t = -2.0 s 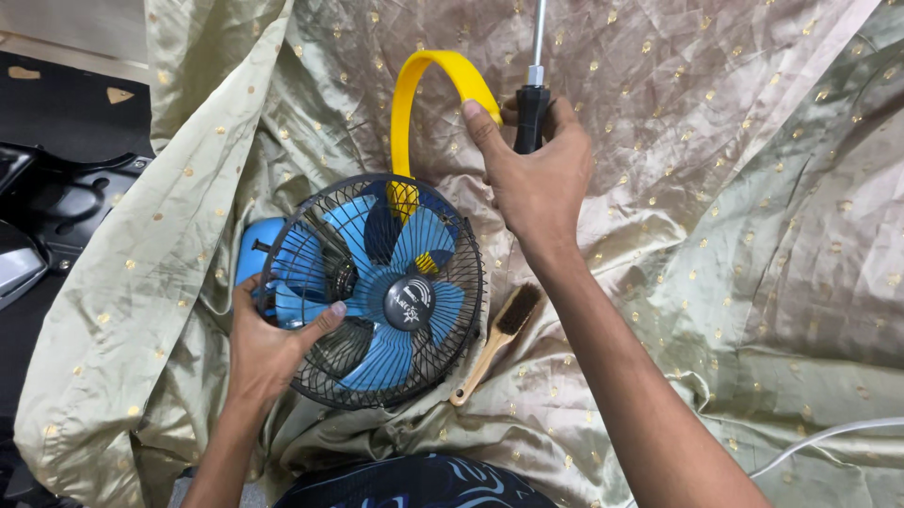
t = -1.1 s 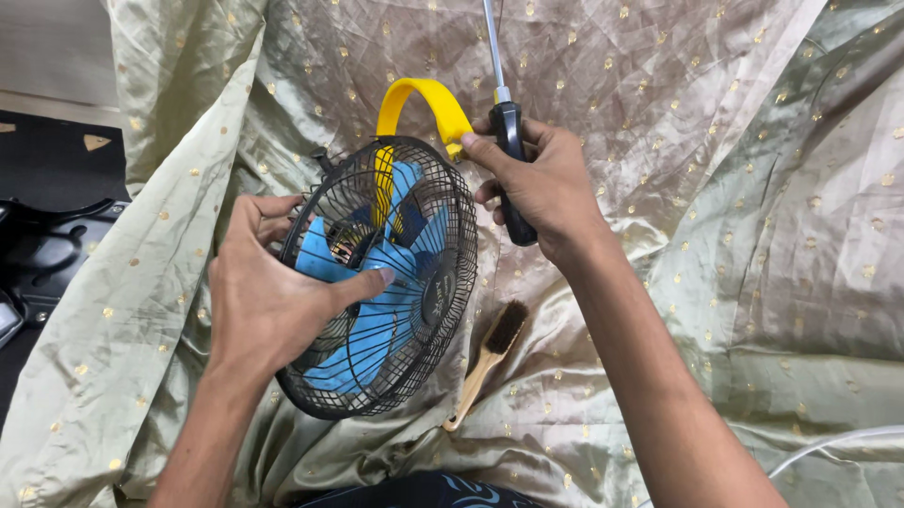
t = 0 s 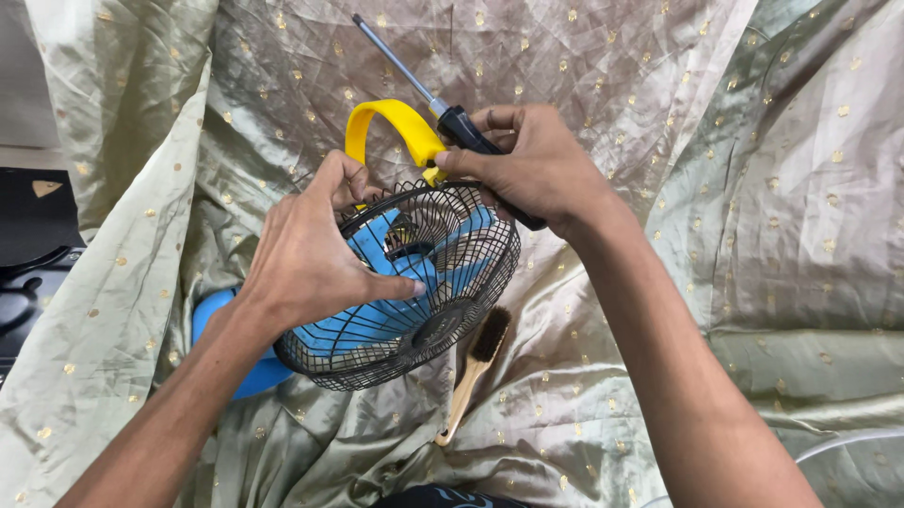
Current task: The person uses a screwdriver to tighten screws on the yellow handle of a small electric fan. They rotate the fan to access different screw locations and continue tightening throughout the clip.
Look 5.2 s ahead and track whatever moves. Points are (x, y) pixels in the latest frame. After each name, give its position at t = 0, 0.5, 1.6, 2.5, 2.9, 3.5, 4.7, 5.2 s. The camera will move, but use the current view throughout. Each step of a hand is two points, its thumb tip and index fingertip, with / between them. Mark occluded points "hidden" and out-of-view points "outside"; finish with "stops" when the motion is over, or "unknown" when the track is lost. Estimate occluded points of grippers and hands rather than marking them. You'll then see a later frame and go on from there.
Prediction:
small blue-bladed fan with black cage and yellow handle: (398, 279) (398, 279) (382, 294) (402, 265) (403, 257) (404, 251) (398, 243) (398, 238)
black-handled screwdriver: (452, 123) (455, 131) (469, 125) (464, 84) (453, 92) (449, 86) (441, 74) (447, 74)
left hand: (414, 287)/(362, 191) (405, 287)/(345, 200) (405, 294)/(345, 196) (421, 253)/(361, 163) (429, 238)/(353, 144) (423, 229)/(363, 89) (420, 217)/(357, 85) (419, 219)/(356, 82)
right hand: (445, 162)/(453, 150) (464, 170)/(469, 128) (450, 110)/(447, 138) (446, 130)/(457, 99) (442, 135)/(455, 118) (438, 131)/(447, 98) (414, 114)/(449, 103) (434, 117)/(445, 103)

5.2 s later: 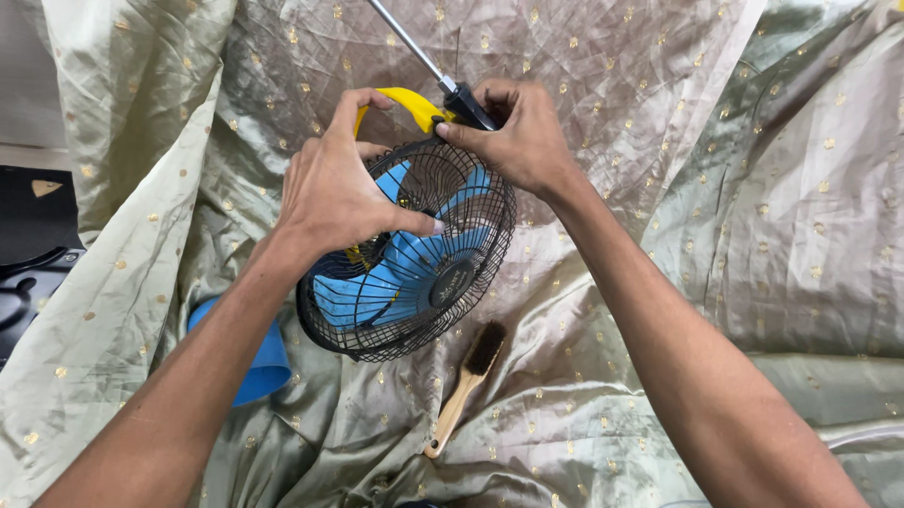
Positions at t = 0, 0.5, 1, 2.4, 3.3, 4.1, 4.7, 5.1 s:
small blue-bladed fan with black cage and yellow handle: (407, 246) (410, 246) (413, 241) (409, 245) (412, 243) (413, 231) (409, 209) (412, 195)
black-handled screwdriver: (458, 97) (466, 100) (481, 85) (464, 65) (463, 95) (522, 290) (477, 301) (481, 294)
left hand: (428, 228)/(375, 101) (433, 229)/(375, 109) (433, 224)/(374, 112) (436, 222)/(373, 115) (435, 229)/(377, 124) (437, 210)/(375, 107) (415, 144)/(354, 78) (391, 62)/(374, 46)
right hand: (444, 135)/(455, 124) (448, 132)/(460, 93) (442, 93)/(458, 119) (423, 119)/(457, 105) (435, 128)/(464, 136) (518, 241)/(510, 256) (496, 258)/(461, 273) (501, 244)/(461, 255)

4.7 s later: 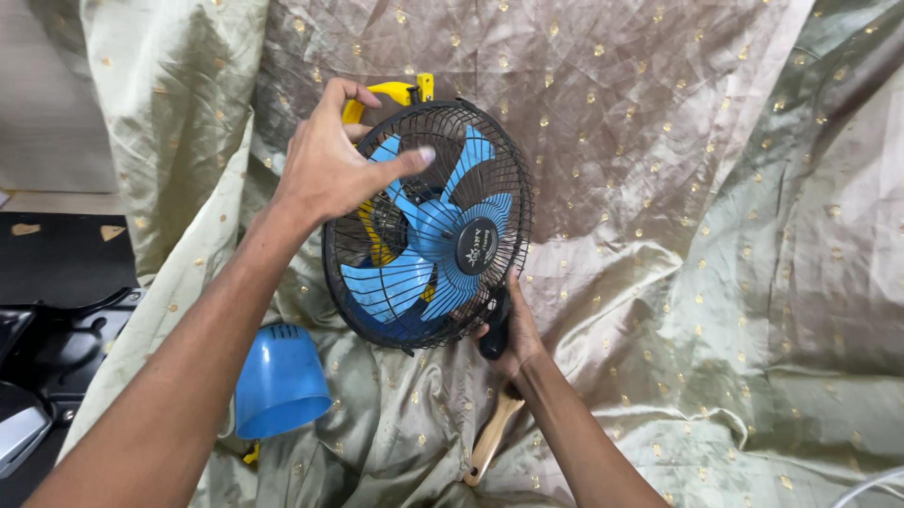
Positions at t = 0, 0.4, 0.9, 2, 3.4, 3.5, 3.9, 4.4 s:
black-handled screwdriver: (497, 313) (500, 306) (502, 303) (512, 306) (517, 307) (518, 311) (517, 336) (523, 347)
left hand: (425, 160)/(367, 102) (401, 85)/(386, 72) (414, 61)/(441, 66) (376, 91)/(415, 46) (407, 91)/(427, 61) (395, 85)/(426, 63) (406, 85)/(410, 51) (412, 96)/(416, 56)
right hand: (515, 270)/(480, 286) (519, 255)/(479, 267) (520, 254)/(480, 267) (520, 237)/(491, 271) (534, 252)/(502, 271) (531, 252)/(506, 278) (521, 264)/(491, 303) (531, 262)/(497, 305)

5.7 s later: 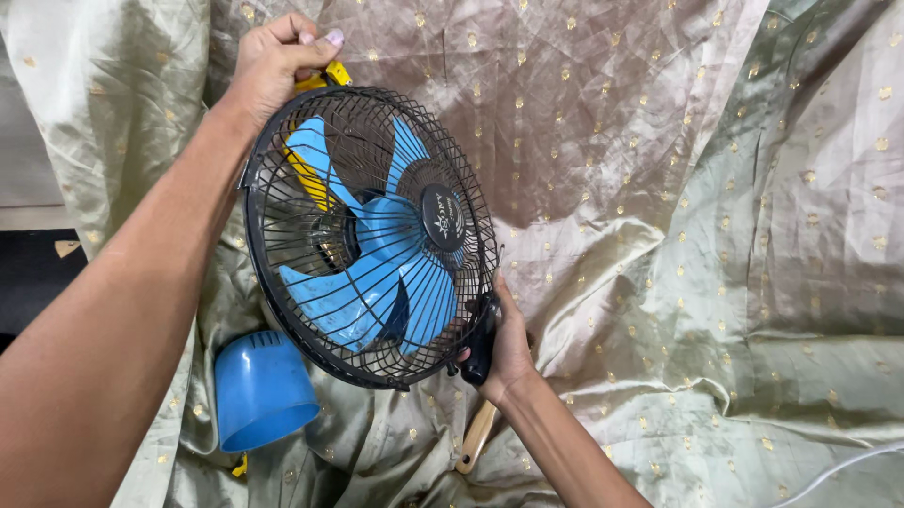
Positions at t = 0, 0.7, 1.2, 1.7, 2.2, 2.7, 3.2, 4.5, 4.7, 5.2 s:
small blue-bladed fan with black cage and yellow handle: (371, 236) (369, 235) (369, 230) (371, 217) (395, 251) (396, 278) (405, 309) stops
black-handled screwdriver: (484, 325) (473, 323) (470, 319) (497, 343) (489, 343) (501, 357) (517, 186) (439, 168) stops
left hand: (336, 46)/(303, 51) (315, 70)/(306, 89) (348, 57)/(357, 86) (355, 55)/(366, 80) (367, 93)/(383, 133) (390, 137)/(401, 169) (415, 168)/(439, 197) (374, 120)/(385, 143) (373, 126)/(385, 144) (372, 117)/(374, 144)
right hand: (500, 271)/(456, 298) (492, 276)/(444, 301) (488, 266)/(441, 294) (514, 264)/(465, 294) (508, 284)/(461, 319) (487, 321)/(480, 345) (468, 198)/(492, 195) (431, 222)/(425, 214) (428, 221)/(427, 218) (424, 200)/(424, 211)

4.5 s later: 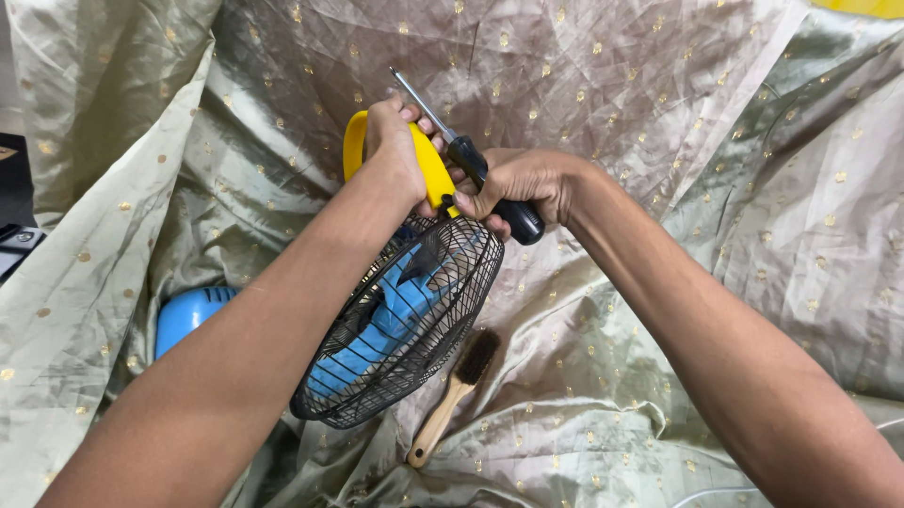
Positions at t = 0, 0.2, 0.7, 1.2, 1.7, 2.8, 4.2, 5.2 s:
black-handled screwdriver: (468, 157) (470, 155) (473, 158) (474, 156) (469, 176) (460, 179) (496, 198) (526, 316)
left hand: (397, 89)/(407, 117) (394, 95)/(407, 118) (394, 85)/(394, 115) (400, 61)/(385, 116) (417, 75)/(405, 124) (379, 93)/(374, 128) (401, 114)/(392, 130) (339, 160)/(327, 150)
right hand: (451, 211)/(442, 201) (448, 210)/(444, 206) (451, 188)/(445, 199) (445, 209)/(452, 213) (455, 237)/(467, 230) (454, 223)/(456, 222) (464, 225)/(464, 217) (514, 316)/(518, 301)

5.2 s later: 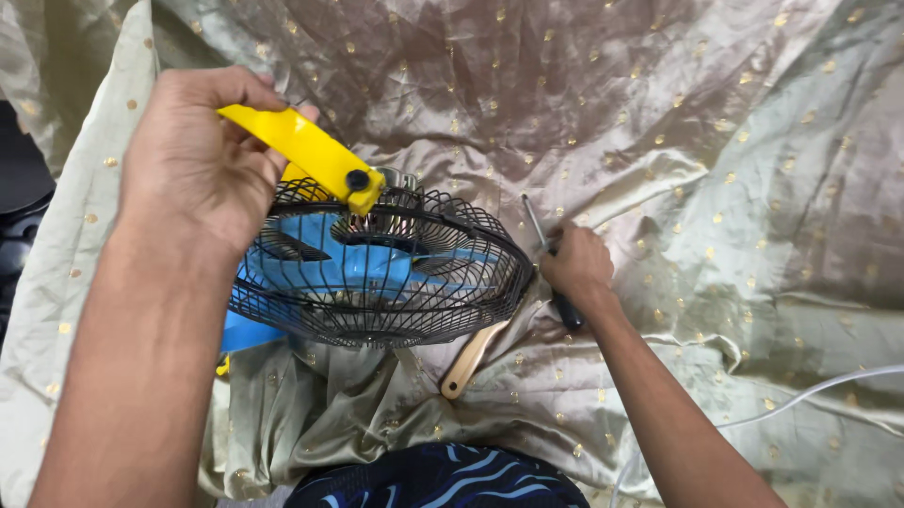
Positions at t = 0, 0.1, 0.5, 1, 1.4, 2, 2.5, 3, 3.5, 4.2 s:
small blue-bladed fan with black cage and yellow handle: (374, 257) (365, 256) (387, 237) (386, 239) (366, 253) (387, 251) (389, 260) (386, 259) (386, 263) (385, 250)
black-handled screwdriver: (552, 264) (550, 264) (545, 291) stops
left hand: (267, 91)/(253, 77) (243, 99)/(230, 80) (301, 74)/(291, 60) (332, 51)/(282, 61) (320, 79)/(306, 76) (368, 72)/(365, 70) (360, 73)/(372, 86) (377, 63)/(370, 79) (391, 42)/(364, 86) (359, 54)/(358, 66)
right hand: (546, 256)/(551, 238) (525, 229)/(528, 216) (416, 195)/(406, 185) (428, 206)/(421, 190) (515, 119)/(516, 103) (453, 164)/(446, 138) (434, 170)/(453, 142) (432, 184)/(444, 152) (417, 180)/(402, 104) (427, 163)/(417, 131)

